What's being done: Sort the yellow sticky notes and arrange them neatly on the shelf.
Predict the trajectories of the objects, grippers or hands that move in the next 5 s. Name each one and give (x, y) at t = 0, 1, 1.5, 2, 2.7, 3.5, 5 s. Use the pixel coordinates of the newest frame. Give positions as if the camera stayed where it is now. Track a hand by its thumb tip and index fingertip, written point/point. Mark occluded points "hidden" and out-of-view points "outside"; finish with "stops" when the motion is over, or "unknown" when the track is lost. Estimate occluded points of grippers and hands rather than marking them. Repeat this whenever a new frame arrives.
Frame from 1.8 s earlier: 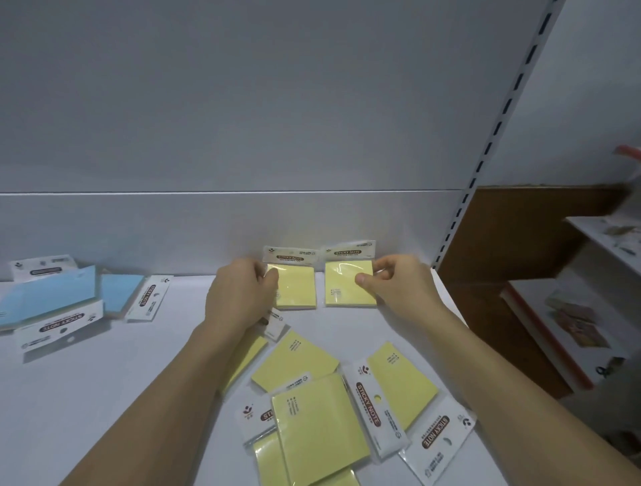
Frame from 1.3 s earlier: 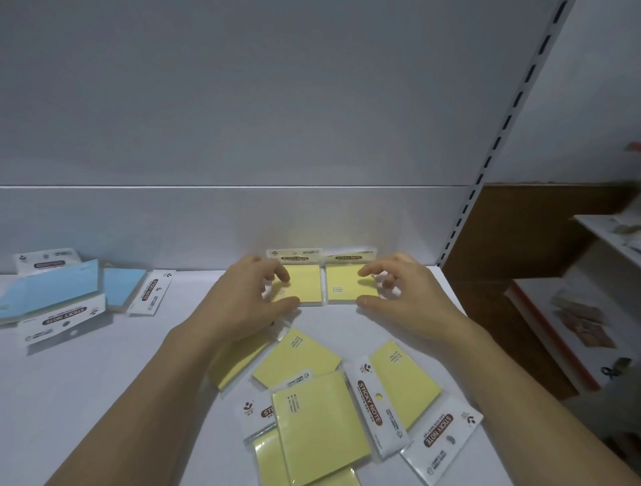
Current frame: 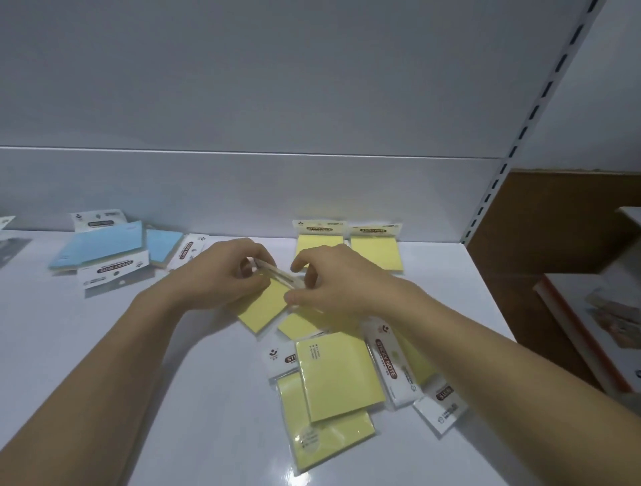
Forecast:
yellow sticky note pack: (265, 299) (298, 262) (281, 255) (313, 248) (317, 245) (315, 264) (315, 264)
yellow sticky note pack: (303, 324) (303, 324) (303, 324) (303, 324) (303, 324) (316, 322) (322, 244)
left hand: (265, 276)/(273, 270) (274, 247)/(273, 243) (255, 249)/(253, 241) (291, 244)/(287, 242) (302, 267)/(301, 246) (304, 305)/(306, 293) (302, 274)/(302, 239)
right hand: (285, 293)/(292, 271) (316, 258)/(325, 257) (325, 318)/(322, 292) (324, 276)/(335, 252) (334, 267)/(334, 251) (348, 325)/(348, 319) (348, 227)/(348, 229)

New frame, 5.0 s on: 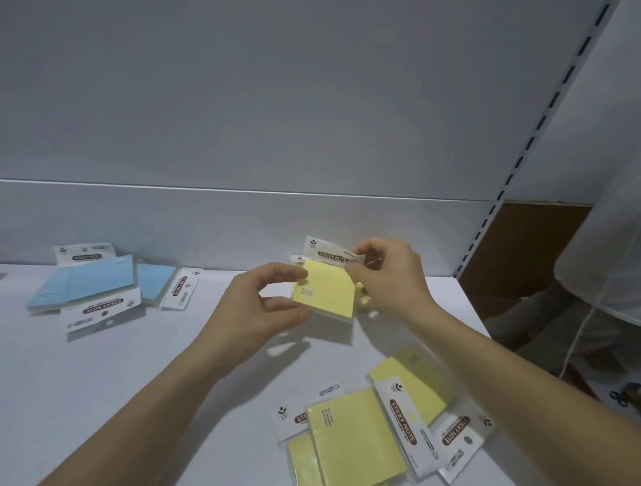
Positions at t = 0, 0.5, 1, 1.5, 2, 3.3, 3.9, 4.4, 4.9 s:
yellow sticky note pack: (297, 263) (297, 263) (297, 263) (297, 263) (317, 277) (373, 287) (381, 323) (385, 330) (384, 329)
yellow sticky note pack: (327, 284) (319, 276) (319, 277) (328, 311) (318, 330) (319, 335) (321, 328) (316, 322) (316, 322)
left hand: (307, 314)/(306, 278) (300, 296)/(299, 282) (299, 296)/(297, 286) (306, 334)/(304, 318) (305, 367)/(299, 337) (318, 329)/(321, 312) (315, 363)/(324, 336) (310, 352)/(320, 329) (310, 353)/(321, 330)
right hand: (349, 264)/(350, 266) (341, 270)/(324, 254) (324, 298)/(322, 250) (339, 342)/(333, 265) (344, 267)/(342, 272) (391, 286)/(397, 261) (395, 316)/(410, 294) (401, 316)/(411, 298) (398, 343)/(402, 321)

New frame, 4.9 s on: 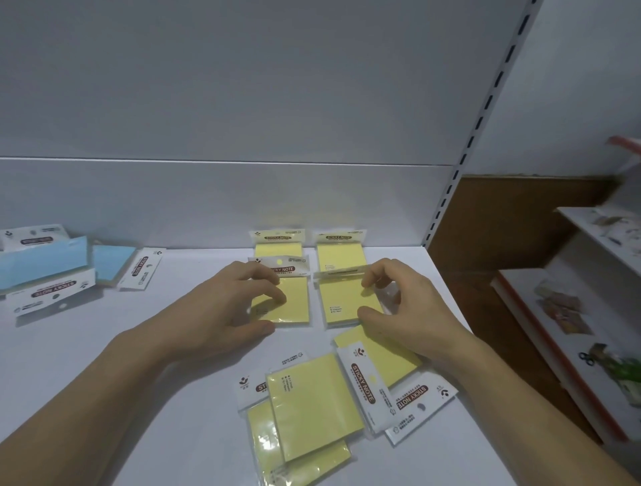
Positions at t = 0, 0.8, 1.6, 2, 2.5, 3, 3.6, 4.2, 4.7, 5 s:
yellow sticky note pack: (322, 404) (329, 398) (240, 388) (216, 366) (290, 345) (288, 353) (286, 350) (282, 348) (277, 349) (276, 335)
yellow sticky note pack: (391, 363) (387, 357) (380, 414) (352, 404) (357, 343) (357, 353) (359, 349) stops
yellow sticky note pack: (271, 436) (271, 436) (222, 444) (165, 424) stops
left hand: (274, 325)/(285, 301) (331, 470)/(344, 382) (218, 440)/(244, 394) (198, 423)/(211, 371) (310, 366)/(277, 348) (309, 371)/(282, 362) (292, 394)/(284, 358) (284, 390)/(280, 350) (262, 398)/(260, 348) (136, 402)/(152, 378)
right hand: (362, 311)/(366, 288) (374, 349)/(371, 341) (409, 459)/(358, 394) (348, 456)/(357, 399) (329, 369)/(376, 353) (369, 398)/(363, 334) (369, 389)/(370, 348) (367, 389)/(368, 343) (365, 393)/(368, 338) (284, 434)/(285, 395)

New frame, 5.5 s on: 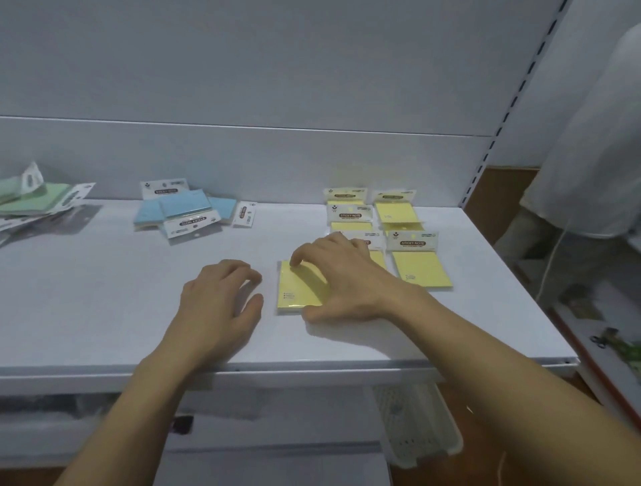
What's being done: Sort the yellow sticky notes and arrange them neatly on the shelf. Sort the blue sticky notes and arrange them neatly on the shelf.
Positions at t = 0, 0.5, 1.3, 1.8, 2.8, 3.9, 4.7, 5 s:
yellow sticky note pack: (302, 284) (367, 290) (368, 307) (369, 303) (371, 297) stops
blue sticky note pack: (184, 203) (184, 203) (184, 203) (184, 203) (184, 203) (158, 230) (148, 200) (157, 205)
blue sticky note pack: (149, 210) (149, 210) (149, 210) (149, 210) (149, 210) (144, 273) (150, 269) (150, 269)
left hand: (256, 296)/(258, 280) (292, 286)/(300, 274) (308, 276)/(314, 263) (311, 277)/(315, 265) (134, 233)/(143, 210) (125, 213)/(135, 215) (130, 214)/(131, 204) (133, 214)/(145, 206)
right hand: (304, 309)/(295, 264) (366, 318)/(363, 289) (370, 335)/(365, 307) (374, 333)/(363, 304) (231, 221)/(239, 209) (172, 223)/(176, 211) (169, 180)/(165, 178) (197, 214)/(177, 193)

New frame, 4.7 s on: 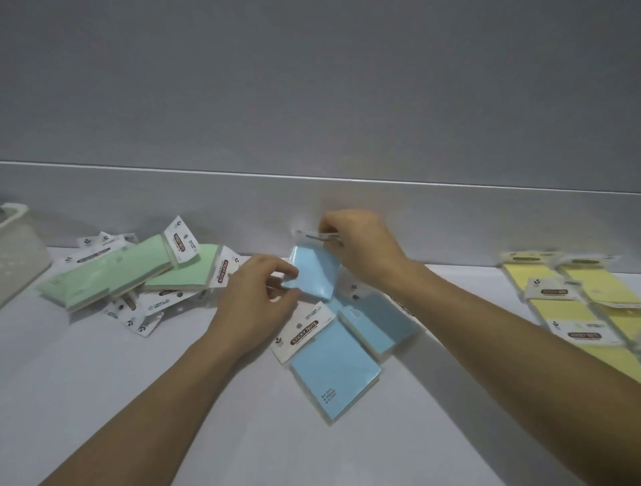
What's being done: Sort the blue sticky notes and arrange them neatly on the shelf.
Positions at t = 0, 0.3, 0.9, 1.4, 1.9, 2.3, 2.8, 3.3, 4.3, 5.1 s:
blue sticky note pack: (379, 323) (379, 323) (376, 323) (380, 315) (390, 328) (393, 297) (366, 268) (363, 270) (371, 261) (371, 261)
blue sticky note pack: (330, 363) (330, 363) (330, 363) (336, 388) (337, 434) (339, 432) (339, 432) (339, 432) (339, 432) (373, 413)
blue sticky note pack: (340, 300) (340, 300) (340, 300) (340, 300) (340, 300) (340, 300) (340, 300) (340, 300) (340, 300) (329, 342)
left hand: (295, 286)/(298, 274) (289, 282)/(300, 271) (299, 285)/(302, 271) (344, 331)/(355, 310) (356, 348)/(364, 341) (354, 333)/(369, 304) (320, 301)/(325, 282) (319, 303)/(325, 283) (325, 315)/(327, 310) (322, 375)/(318, 336)
right hand: (332, 240)/(326, 238) (350, 276)/(341, 257) (383, 289)/(390, 289) (388, 314)/(396, 289) (388, 336)/(394, 290) (416, 289)/(419, 272) (385, 264)/(383, 252) (364, 286)/(361, 267) (375, 312)/(369, 301) (373, 415)/(378, 374)

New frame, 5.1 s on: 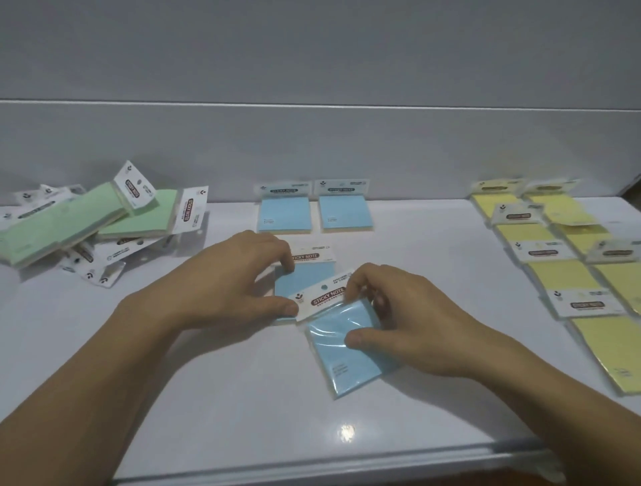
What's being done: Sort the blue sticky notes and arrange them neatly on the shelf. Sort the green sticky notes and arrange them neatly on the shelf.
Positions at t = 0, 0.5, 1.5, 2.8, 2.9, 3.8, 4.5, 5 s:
blue sticky note pack: (348, 339) (357, 246) (350, 248) stops
blue sticky note pack: (303, 280) (294, 282) (281, 244) (285, 248) (285, 248) (291, 242) stops
green sticky note pack: (92, 210) (92, 210) (92, 210) (92, 210) (92, 210) (84, 206) (91, 269) (93, 277)
green sticky note pack: (30, 238) (30, 238) (30, 238) (30, 238) (30, 238) (35, 225) (19, 285) (6, 318)
green sticky note pack: (152, 215) (152, 215) (152, 215) (152, 215) (152, 215) (135, 219) (165, 268) (141, 296)
left hand: (295, 305)/(291, 272) (284, 302)/(288, 238) (278, 274)/(277, 224) (282, 278)/(284, 237) (282, 277)/(284, 236) (57, 224)/(42, 189) (45, 297)/(77, 248) (33, 286)/(7, 273)
right hand: (346, 337)/(350, 300) (365, 238)/(373, 228) (368, 228)/(366, 229) (351, 272)/(343, 245) (352, 272)/(344, 245) (133, 201)/(156, 181) (122, 260)/(144, 221) (111, 270)/(116, 235)

